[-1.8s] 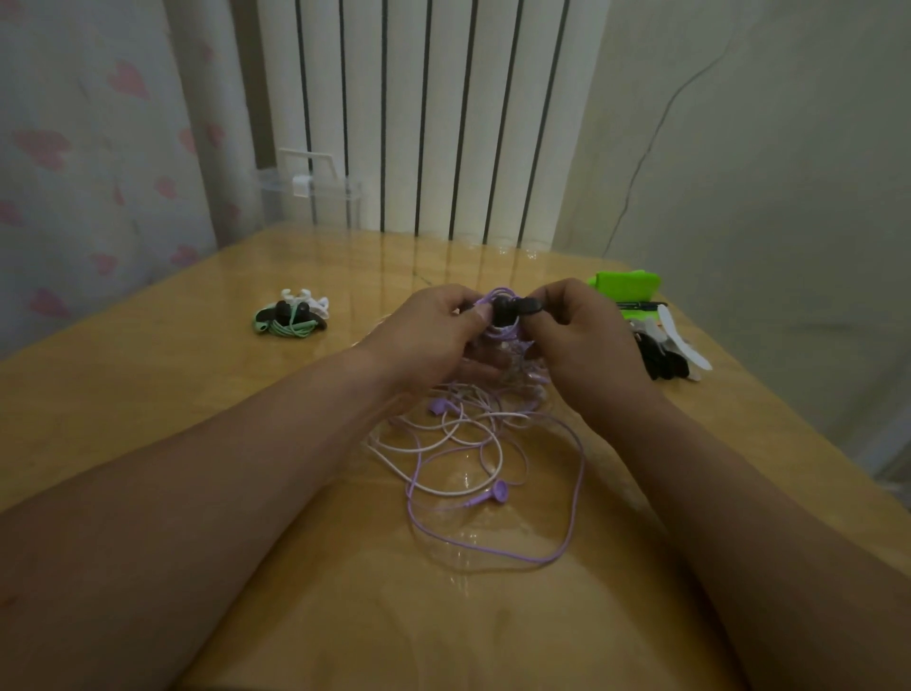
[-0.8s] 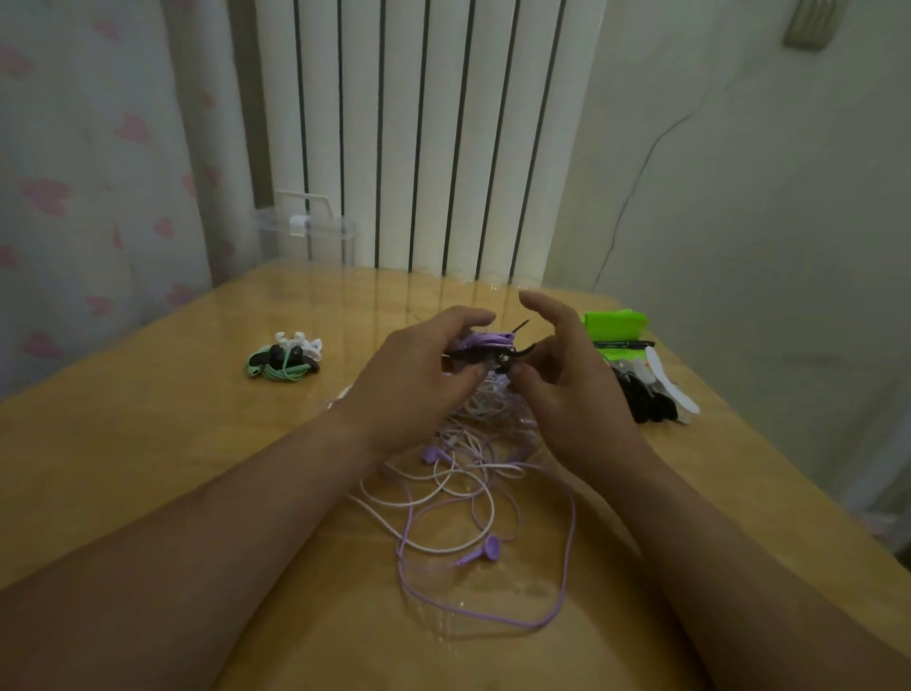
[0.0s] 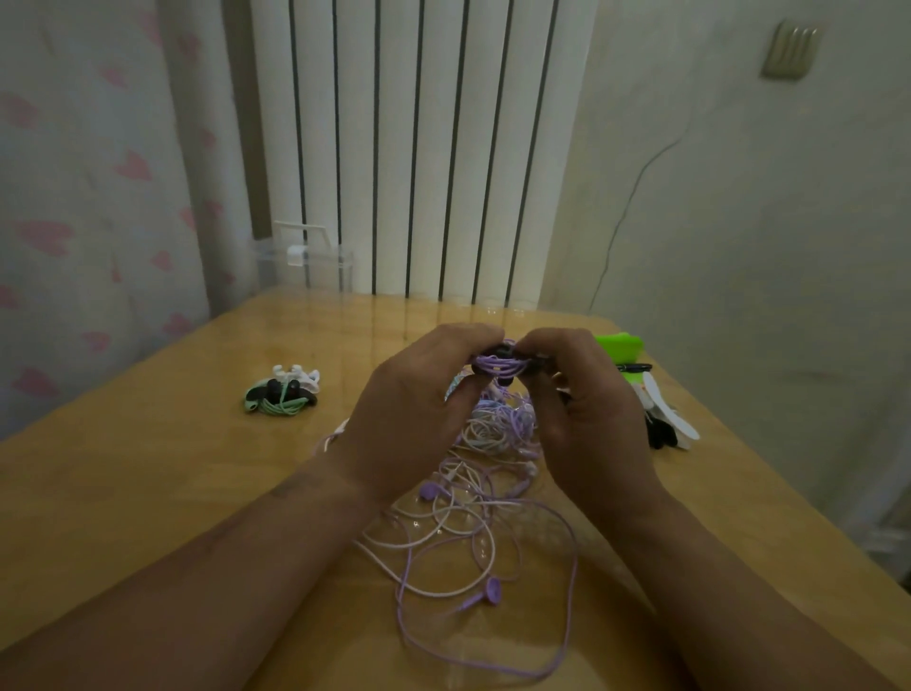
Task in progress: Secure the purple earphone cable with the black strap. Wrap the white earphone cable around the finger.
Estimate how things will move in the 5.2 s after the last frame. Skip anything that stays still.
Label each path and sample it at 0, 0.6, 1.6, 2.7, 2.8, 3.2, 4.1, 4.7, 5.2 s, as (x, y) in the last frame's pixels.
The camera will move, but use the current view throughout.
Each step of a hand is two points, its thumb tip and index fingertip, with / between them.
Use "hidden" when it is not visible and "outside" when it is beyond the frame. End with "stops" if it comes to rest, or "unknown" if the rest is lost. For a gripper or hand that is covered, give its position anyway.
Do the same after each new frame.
coiled purple earphones with black strap: (503, 363) (480, 381) (475, 404) (483, 408) (463, 390) (286, 405) (276, 404) stops
white earphones: (438, 544) (438, 544) (438, 544) (438, 544) (438, 544) (438, 544) (438, 544) (438, 544) (420, 455)
loose purple earphones: (488, 591) (488, 591) (488, 591) (488, 591) (488, 591) (488, 591) (488, 591) (489, 587) (476, 540)
left hand: (484, 372)/(497, 325) (491, 385)/(484, 384) (490, 419)/(472, 417) (485, 403)/(488, 411) (461, 373)/(456, 387) (282, 399)/(282, 370) (401, 421)/(420, 426) (371, 458)/(392, 458) (391, 396)/(402, 388)
right hand: (528, 369)/(524, 344) (500, 397)/(510, 393) (503, 405)/(510, 403) (495, 377)/(493, 398) (489, 356)/(489, 369) (457, 349)/(454, 359) (469, 381)/(479, 419) (421, 488)/(436, 470) (486, 360)/(479, 355)

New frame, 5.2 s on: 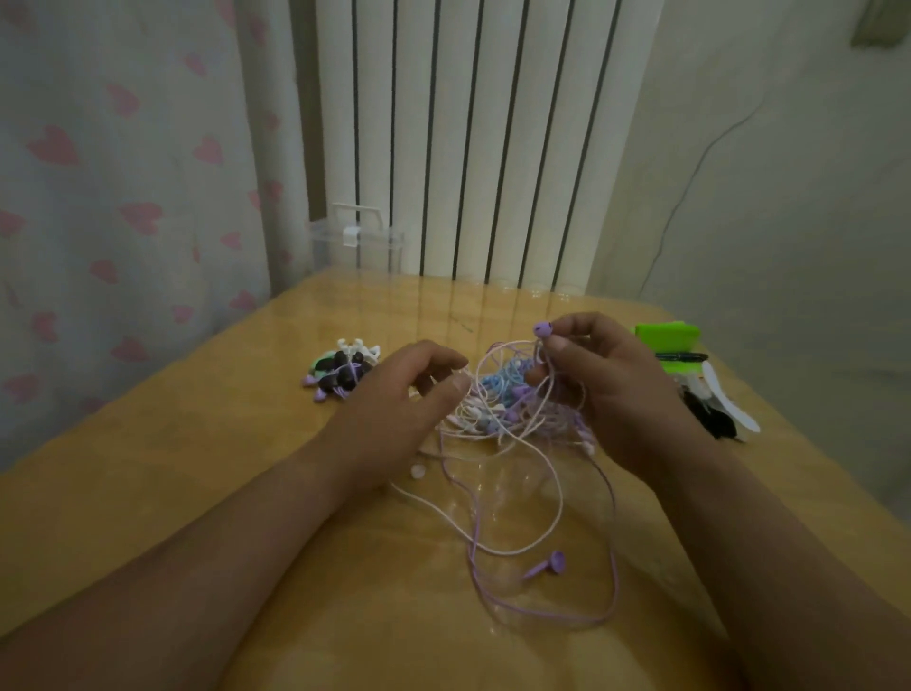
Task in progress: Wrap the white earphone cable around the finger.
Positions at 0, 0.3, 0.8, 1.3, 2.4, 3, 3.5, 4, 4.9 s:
white earphones: (505, 430) (535, 425) (550, 425) (523, 344) (471, 158) (469, 249) (475, 386) (458, 196) (370, 77)
loose purple earphones: (541, 513) (543, 509) (547, 524) (502, 519) (593, 539) (526, 515) (546, 525) (558, 554) (558, 554)
left hand: (461, 375)/(469, 368) (534, 397)/(522, 370) (536, 470)/(519, 402) (453, 337)/(453, 362) outside (405, 194)/(428, 219) (431, 337)/(422, 348) (400, 129)/(406, 154) (343, 21)/outside
right hand: (551, 344)/(544, 340) (525, 351)/(523, 330) (554, 331)/(562, 312) (560, 352)/(555, 355) (462, 436)/(471, 373) (546, 309)/(507, 351) (519, 325)/(479, 328) (499, 285)/(474, 275) (529, 298)/(477, 313)

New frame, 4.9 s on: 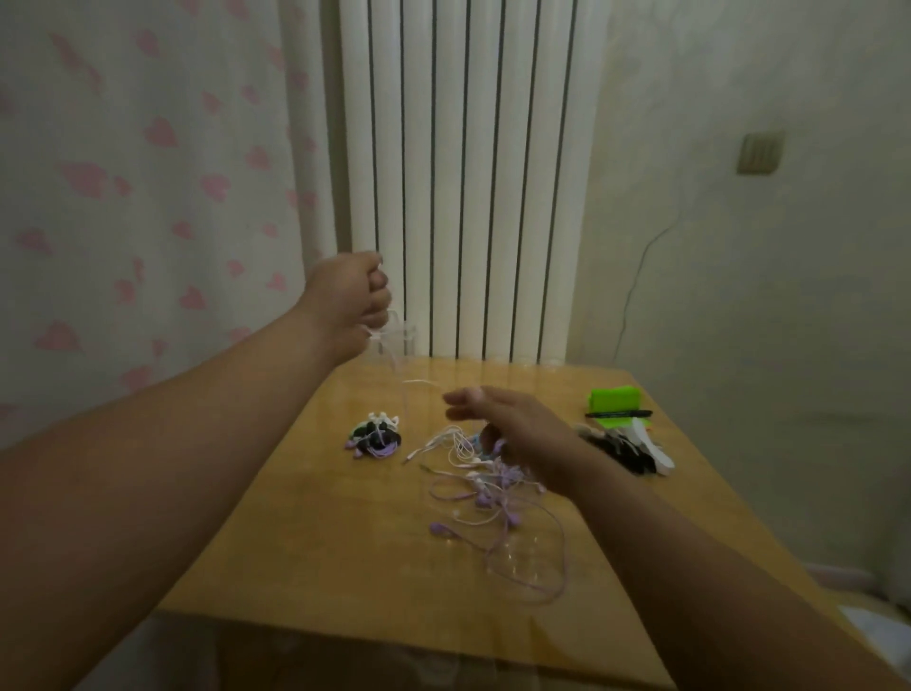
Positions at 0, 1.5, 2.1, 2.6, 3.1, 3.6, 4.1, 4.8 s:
white earphones: (391, 335) (463, 381) (468, 352) (464, 368) (421, 363) (428, 374) (432, 352) (441, 363)
tangled pile of pastel earphones: (481, 456) (481, 456) (481, 456) (481, 456) (481, 456) (488, 462) (499, 463) (487, 475)
left hand: (377, 267)/(370, 267) (483, 320)/(497, 332) (449, 341)/(462, 357) (460, 335)/(473, 353) (414, 323)/(419, 336) (428, 335)/(432, 340) (426, 313)/(436, 315) (436, 347)/(443, 372)
right hand: (473, 390)/(450, 398) (479, 432)/(477, 428) (498, 354)/(492, 377) (499, 328)/(482, 330) (526, 389)/(513, 391) (473, 380)/(467, 409) (502, 295)/(488, 322) (482, 425)/(480, 416)

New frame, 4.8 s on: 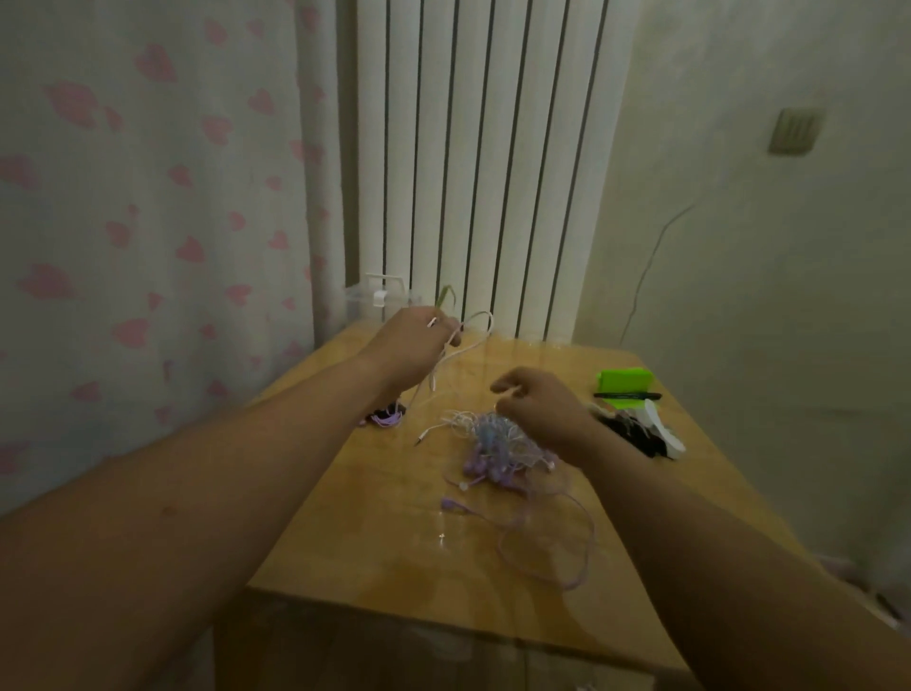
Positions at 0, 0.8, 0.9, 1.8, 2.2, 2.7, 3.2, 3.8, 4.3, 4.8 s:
white earphones: (458, 331) (386, 345) (406, 367) (427, 346) (390, 317) (402, 324) (397, 329) (422, 302) (376, 340) (381, 350)
tangled pile of pastel earphones: (498, 450) (474, 428) (472, 436) (503, 437) stops
left hand: (454, 314)/(460, 341) (383, 304)/(381, 326) (405, 314)/(400, 334) (417, 302)/(415, 309) (392, 232)/(388, 245) (387, 249)/(394, 259) (378, 279)/(387, 291) (387, 233)/(409, 253) (315, 316)/(329, 328) (374, 287)/(384, 298)
right hand: (496, 398)/(493, 389) (487, 401)/(498, 412) (481, 405)/(488, 396) (495, 341)/(504, 357) (521, 352)/(523, 372) (605, 369)/(604, 384) (678, 344)/(692, 351) (618, 77)/(580, 132) (657, 285)/(643, 303) (542, 400)/(545, 407)

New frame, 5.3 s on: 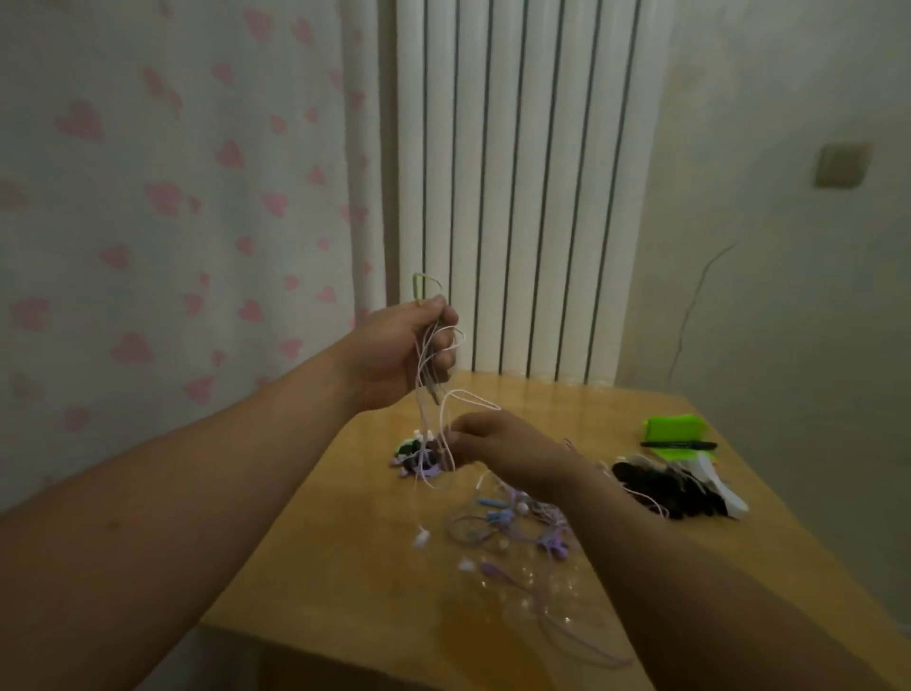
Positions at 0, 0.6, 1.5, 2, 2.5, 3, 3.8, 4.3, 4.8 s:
white earphones: (438, 385) (373, 464) (421, 474) (450, 447) (439, 520) (453, 509) (537, 529) (625, 576) (581, 459)
left hand: (442, 299)/(454, 320) (389, 396)/(402, 419) (440, 397)/(452, 404) (414, 402)/(415, 427) (388, 359)/(384, 372) (394, 343)/(432, 352) (470, 418)/(481, 412) (526, 400)/(536, 403) (563, 423)/(585, 428)
right hand: (443, 440)/(437, 444) (592, 429)/(596, 443) (414, 440)/(418, 422) (571, 448)/(558, 454) (746, 507)/(770, 570) (770, 527)/(775, 584) (517, 452)/(508, 461) (800, 563)/(839, 621) (563, 456)/(545, 461)

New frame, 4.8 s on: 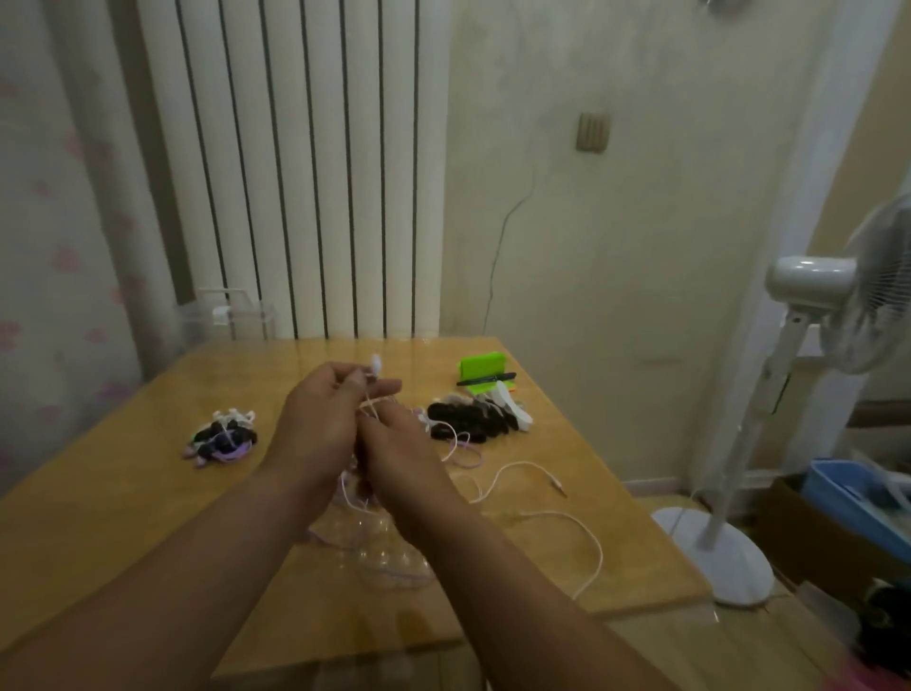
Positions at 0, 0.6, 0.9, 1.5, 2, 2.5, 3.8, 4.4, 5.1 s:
white earphones: (372, 406) (339, 474) (345, 454) (339, 461) (343, 445) (343, 405) (348, 403) (347, 420) (326, 398)
left hand: (352, 374)/(374, 375) (312, 363)/(353, 371) (345, 450)/(359, 488) (341, 449)/(362, 424) (334, 438)/(336, 400) (337, 392)/(343, 366) (349, 409)/(366, 379) (344, 406)/(357, 373) (319, 384)/(337, 365)
right hand: (351, 407)/(336, 415) (314, 391)/(317, 395) (360, 421)/(357, 422) (359, 431)/(354, 445) (360, 442)/(349, 457) (352, 405)/(361, 418) (367, 397)/(366, 420) (352, 433)/(355, 448) (344, 403)/(330, 411)

